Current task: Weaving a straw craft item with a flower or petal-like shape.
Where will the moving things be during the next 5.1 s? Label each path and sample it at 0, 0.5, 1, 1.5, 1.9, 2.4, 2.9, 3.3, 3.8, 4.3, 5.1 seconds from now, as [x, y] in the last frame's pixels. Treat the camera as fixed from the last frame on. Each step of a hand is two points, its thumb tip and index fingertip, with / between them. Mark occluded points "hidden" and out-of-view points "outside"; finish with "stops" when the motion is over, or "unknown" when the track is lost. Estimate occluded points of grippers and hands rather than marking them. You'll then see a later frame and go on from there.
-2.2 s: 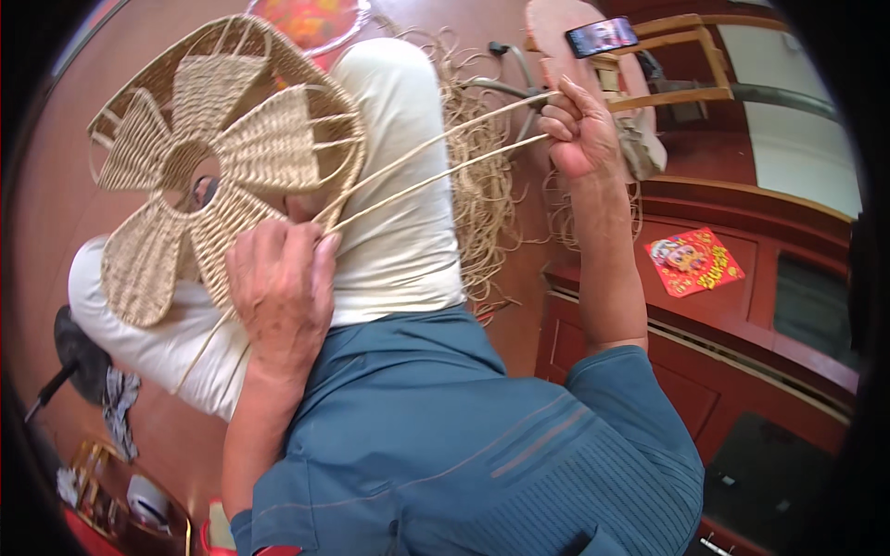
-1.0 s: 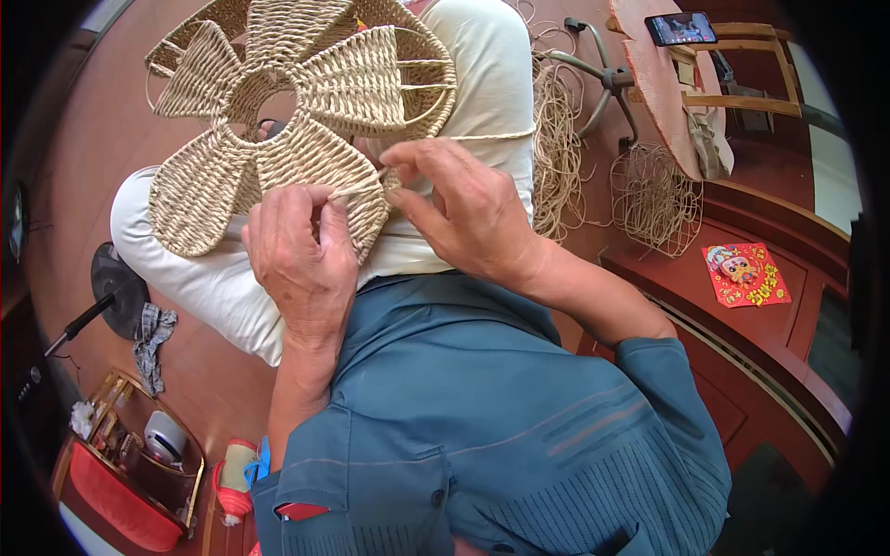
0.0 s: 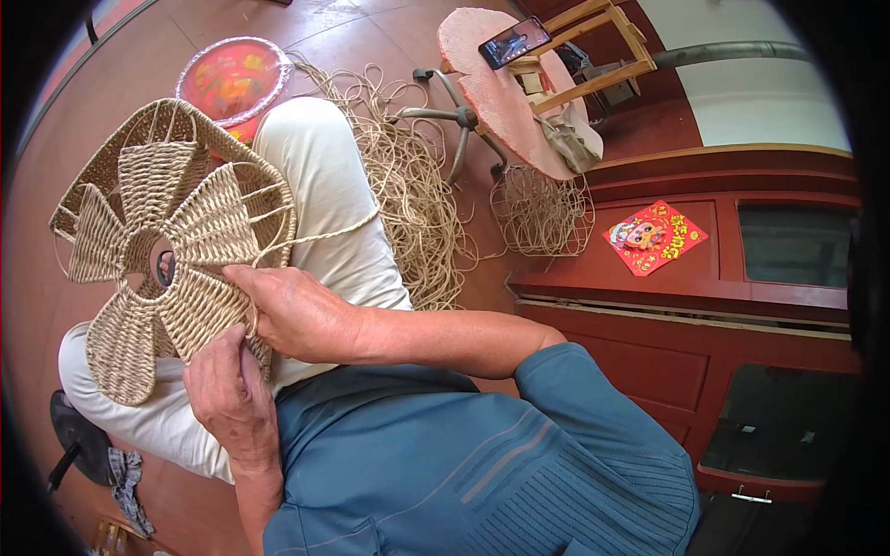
long twisted straw cord: [323, 235] [322, 229] [322, 229] [321, 231] [320, 232] [323, 227] [294, 256] [402, 216] [452, 215] [433, 201] [371, 251]
left hand: [238, 346]/[237, 329] [240, 332]/[242, 321] [237, 335]/[238, 327] [239, 334]/[238, 331] [239, 331]/[235, 327] [241, 326]/[233, 312] [204, 321]/[195, 308] [192, 323]/[191, 314] [203, 312]/[203, 304] [297, 305]/[307, 302] [313, 318]/[343, 323]
right hand: [258, 306]/[228, 266] [261, 307]/[212, 264] [259, 309]/[213, 271] [257, 314]/[228, 294] [257, 324]/[220, 273] [266, 319]/[215, 260] [303, 242]/[288, 201] [519, 128]/[519, 125] [636, 153]/[626, 163] [628, 147]/[616, 155] [369, 276]/[347, 261]

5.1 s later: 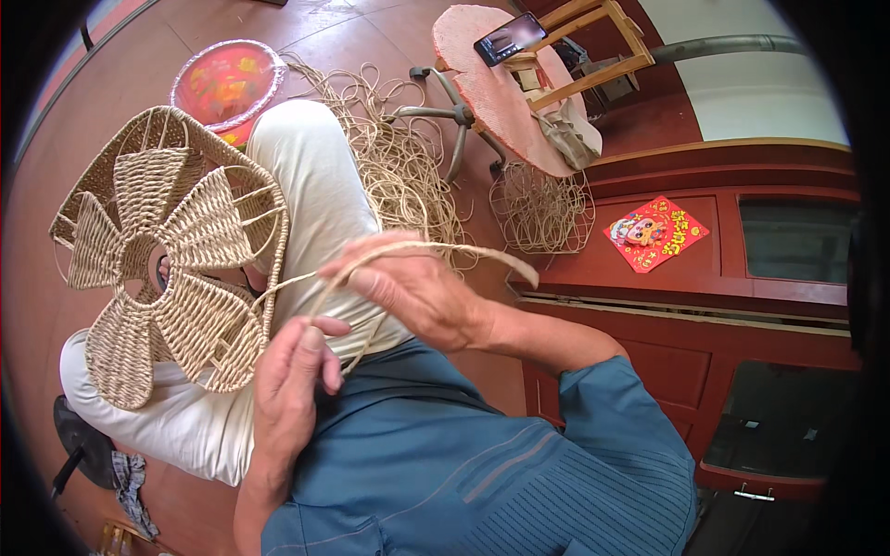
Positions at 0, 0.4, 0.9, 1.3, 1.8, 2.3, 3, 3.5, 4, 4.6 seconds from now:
long twisted straw cord: [364, 256] [279, 290] [279, 290] [280, 282] [275, 295] [277, 294] [322, 269] [318, 268] [289, 276] [282, 285]
left hand: [307, 324]/[338, 328] [352, 351]/[367, 362] [257, 417]/[272, 392] [194, 391]/[191, 368] [236, 369]/[219, 324] [237, 369]/[214, 324] [234, 369]/[208, 327] [231, 374]/[204, 331] [212, 388]/[207, 374] [187, 392]/[185, 369]
right hand: [361, 282]/[341, 266] [305, 258]/[271, 266] [286, 280]/[289, 271] [290, 267]/[295, 258] [293, 295]/[296, 291] [294, 292]/[299, 285] [240, 353]/[235, 338] [238, 353]/[238, 342] [203, 397]/[199, 376] [242, 352]/[246, 342]

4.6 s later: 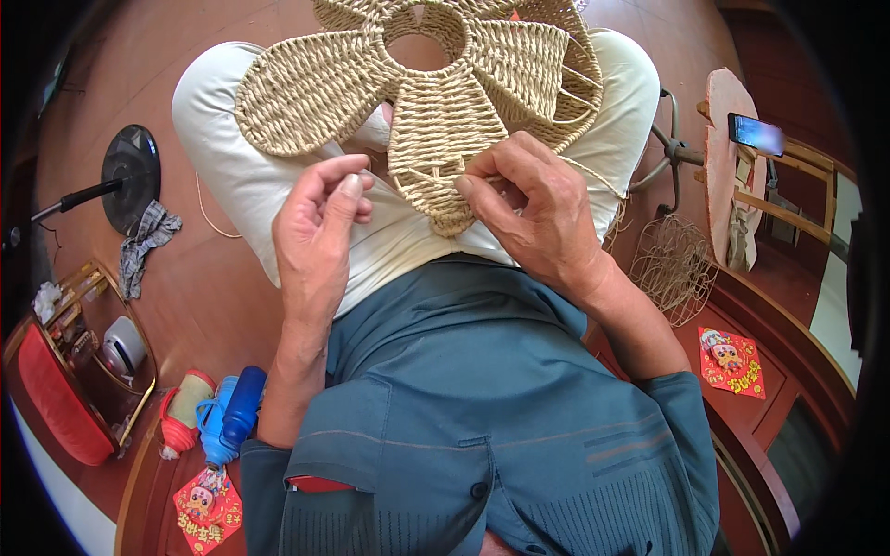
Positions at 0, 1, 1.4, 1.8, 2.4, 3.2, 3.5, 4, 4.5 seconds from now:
long twisted straw cord: [570, 164] [604, 183] [571, 163] [326, 214] [387, 134] [460, 125] [440, 146] [434, 161] [420, 196]
left hand: [353, 176]/[360, 155] [384, 185]/[409, 165] [395, 194]/[408, 174] [217, 232]/[250, 217] [147, 231]/[158, 212] [318, 217]/[314, 185] [364, 202]/[361, 185] [343, 207]/[352, 202] [340, 220]/[340, 230]
right hand: [468, 184]/[479, 179] [462, 159]/[477, 157] [429, 172]/[443, 167] [358, 230]/[371, 212] [734, 84]/[717, 85] [529, 152]/[529, 143] [524, 159]/[519, 144] [518, 170]/[513, 161] [590, 106]/[599, 72]

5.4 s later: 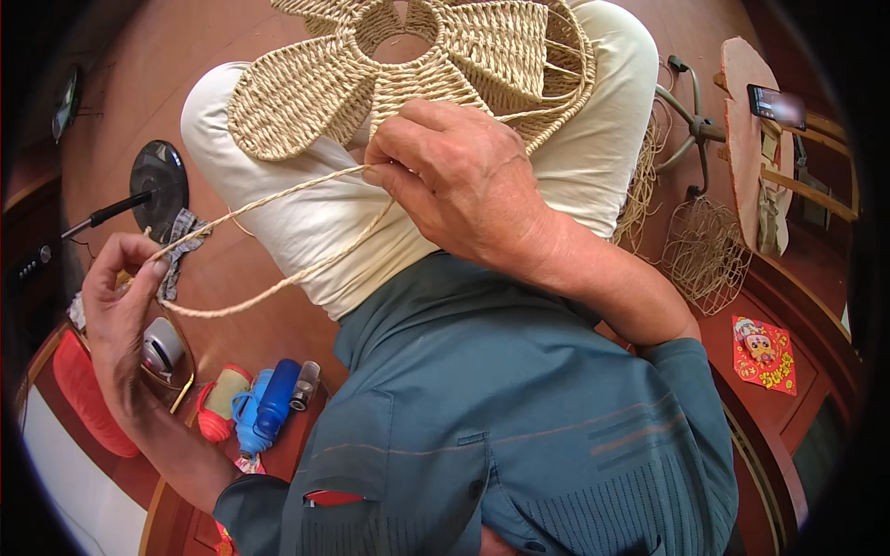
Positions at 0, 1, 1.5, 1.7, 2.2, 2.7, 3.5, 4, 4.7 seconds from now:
woven straw flower-shaped basket: [410, 58] [422, 43] [426, 35] [416, 42] [417, 43] [433, 45] [414, 57] [414, 51] [420, 49]
long twisted straw cord: [264, 203] [303, 174] [320, 171] [320, 173] [323, 179] [310, 167] [277, 243] [271, 262] [352, 240]
left hand: [154, 254]/[150, 253] [358, 209]/[378, 181] [352, 192]/[365, 166] [351, 194]/[334, 151] [370, 182]/[361, 127] [311, 194]/[306, 163] [160, 305]/[155, 298] [125, 279]/[113, 244] [235, 235]/[240, 203]
right hand: [385, 164]/[396, 156] [409, 159]/[425, 151] [409, 165]/[420, 152] [402, 168]/[416, 155] [392, 171]/[407, 158] [406, 166]/[414, 152] [436, 166]/[427, 148] [421, 204]/[415, 172] [417, 223]/[409, 267]

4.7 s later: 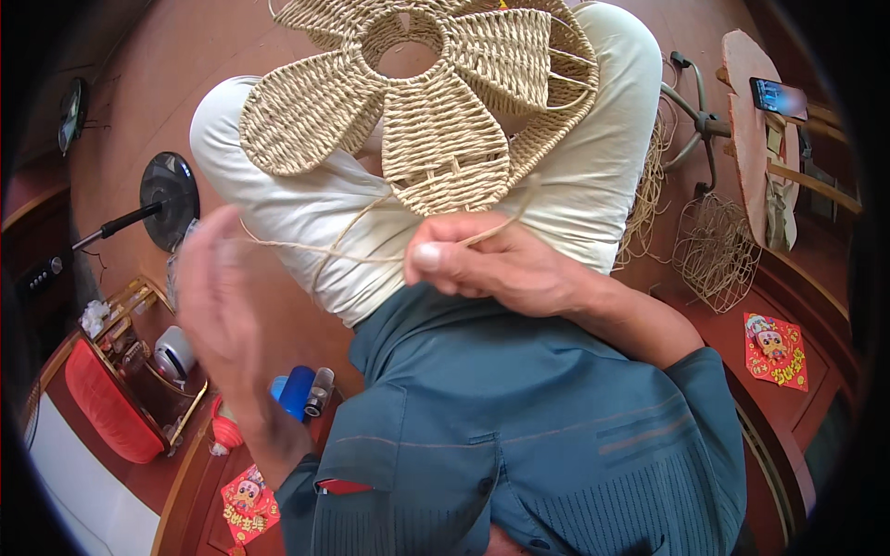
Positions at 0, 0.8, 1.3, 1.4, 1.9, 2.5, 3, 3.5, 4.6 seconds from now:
long twisted straw cord: [362, 259] [372, 198] [289, 256] [291, 259] [298, 262] [464, 175] [433, 176] [296, 237] [305, 239]
left hand: [248, 255]/[252, 223] [354, 205]/[361, 188] [394, 172]/[380, 164] [386, 165]/[374, 155] [417, 172]/[397, 143] [422, 176]/[423, 130] [392, 180]/[374, 128] [450, 176]/[453, 158] [446, 182]/[444, 179]
right hand: [423, 240]/[418, 281] [498, 216]/[487, 199] [518, 176]/[511, 165] [516, 177]/[510, 166] [509, 177]/[504, 167] [478, 185]/[477, 165] [462, 173]/[465, 161] [529, 137]/[524, 124] [525, 155]/[490, 120]

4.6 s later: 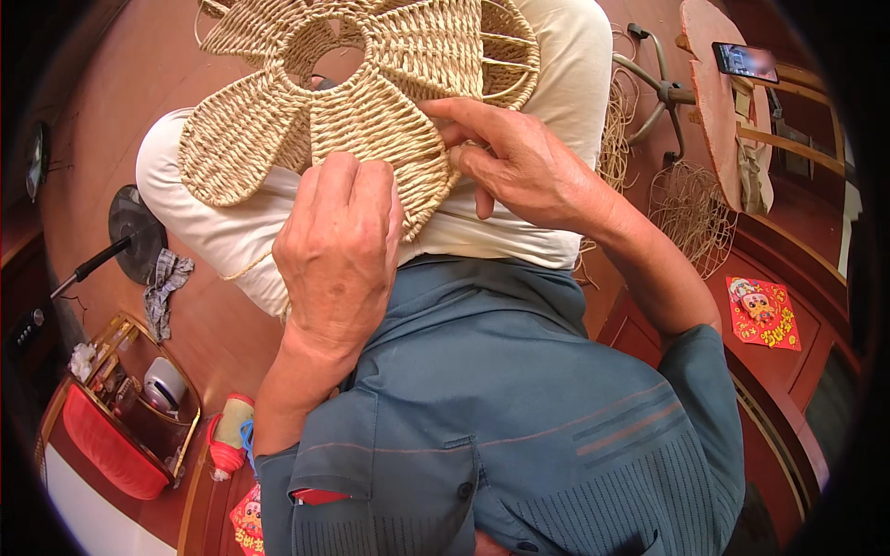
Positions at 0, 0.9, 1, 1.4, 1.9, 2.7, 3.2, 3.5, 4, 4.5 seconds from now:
woven straw flower-shaped basket: [353, 75] [341, 68] [340, 60] [344, 77] stops
long twisted straw cord: [253, 268] [274, 238] [536, 119] [254, 228] [426, 153] [459, 126] [479, 166] [476, 157] [488, 184] [494, 175]
left hand: [387, 189]/[382, 187] [454, 161]/[450, 148] [472, 160]/[466, 151] [141, 204]/[171, 193] [150, 246]/[166, 236] [334, 212]/[326, 197] [327, 214]/[318, 200] [327, 208]/[317, 200] [336, 221]/[324, 208] [352, 227]/[343, 207]
right hand: [468, 149]/[429, 116] [528, 118]/[511, 59] [608, 99]/[592, 22] [510, 139]/[461, 94] [615, 48]/[601, 32] [630, 61]/[617, 47] [658, 77]/[645, 59] [652, 69]/[636, 54] [654, 68]/[649, 54] [659, 73]/[659, 63]

